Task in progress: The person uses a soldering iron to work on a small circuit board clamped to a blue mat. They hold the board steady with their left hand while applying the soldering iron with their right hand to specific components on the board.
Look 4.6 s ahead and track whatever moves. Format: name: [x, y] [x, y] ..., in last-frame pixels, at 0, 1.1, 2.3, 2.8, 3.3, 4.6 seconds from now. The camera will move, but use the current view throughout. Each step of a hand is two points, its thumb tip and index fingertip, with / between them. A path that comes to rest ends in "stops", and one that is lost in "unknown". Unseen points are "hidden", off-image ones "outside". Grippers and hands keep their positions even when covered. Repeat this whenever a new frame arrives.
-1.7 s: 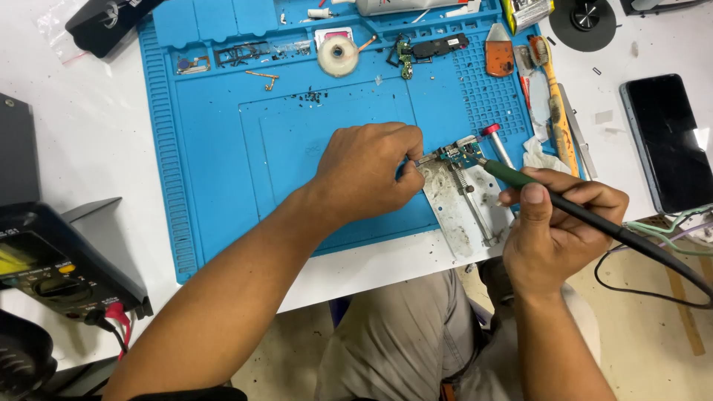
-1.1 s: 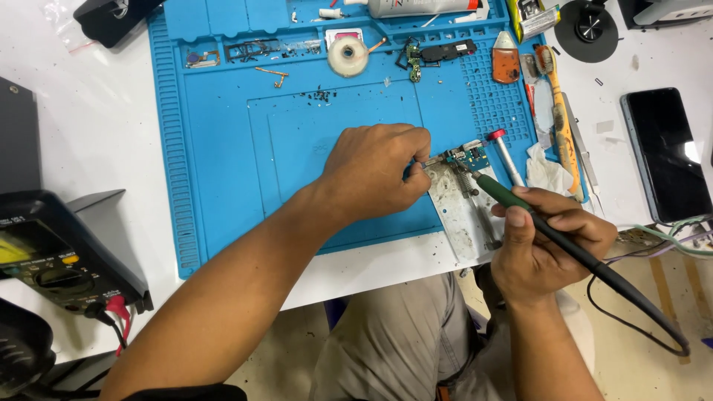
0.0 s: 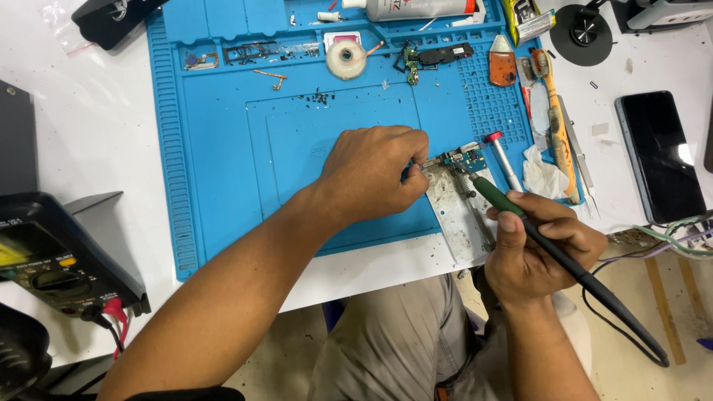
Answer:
green and black soldering iron: [546, 244] [550, 237] [567, 208] [558, 215] stops
right hand: [512, 216]/[556, 231] [516, 212]/[555, 224] [529, 187]/[565, 191] [514, 190]/[549, 194] stops

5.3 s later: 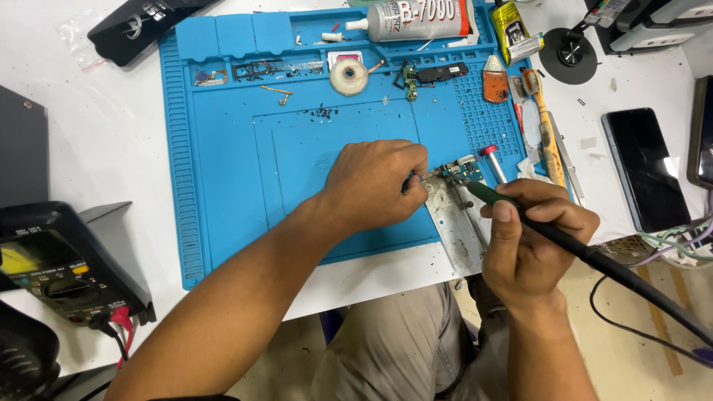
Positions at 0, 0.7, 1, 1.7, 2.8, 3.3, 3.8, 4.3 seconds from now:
green and black soldering iron: [548, 231] [566, 252] [566, 253] [561, 250] [553, 231] [555, 233] [549, 231] [547, 232]
left hand: [407, 182]/[409, 183] [417, 178]/[423, 181] [418, 178]/[424, 181] [418, 177]/[423, 182] [410, 183]/[413, 183] stops

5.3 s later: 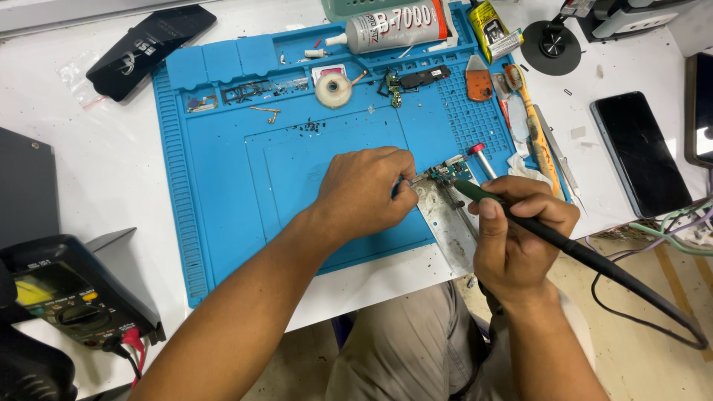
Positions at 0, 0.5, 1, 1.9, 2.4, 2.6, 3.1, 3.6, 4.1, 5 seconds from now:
green and black soldering iron: [535, 227] [537, 228] [536, 230] [546, 224] stops
right hand: [493, 198]/[519, 208] [495, 198]/[524, 208] [495, 200]/[523, 210] [503, 200]/[537, 205] [505, 201]/[539, 205] [504, 200]/[537, 205] [503, 198]/[535, 204] [506, 200]/[539, 207] stops

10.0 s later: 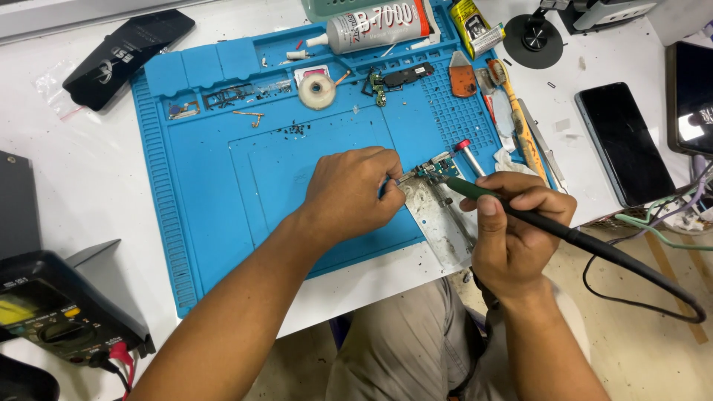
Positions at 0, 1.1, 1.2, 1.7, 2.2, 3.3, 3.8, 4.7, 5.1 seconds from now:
right hand: [491, 199]/[523, 201] [487, 197]/[513, 206] [485, 198]/[512, 207] [482, 200]/[508, 207] [482, 203]/[509, 212] stops

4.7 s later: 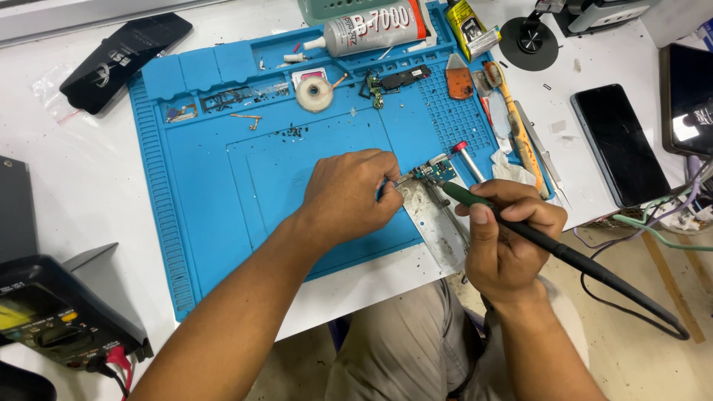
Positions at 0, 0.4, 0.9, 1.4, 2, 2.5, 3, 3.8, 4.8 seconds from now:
green and black soldering iron: [524, 229] [524, 229] [524, 227] [541, 222] [536, 222] [532, 224] [536, 222] [530, 225] [543, 220]
right hand: [482, 202]/[509, 213] [483, 200]/[510, 211] [483, 200]/[510, 211] [498, 202]/[534, 205] [492, 202]/[528, 205] [489, 204]/[524, 210] [494, 201]/[528, 206] [489, 205]/[521, 210] [503, 197]/[537, 205]

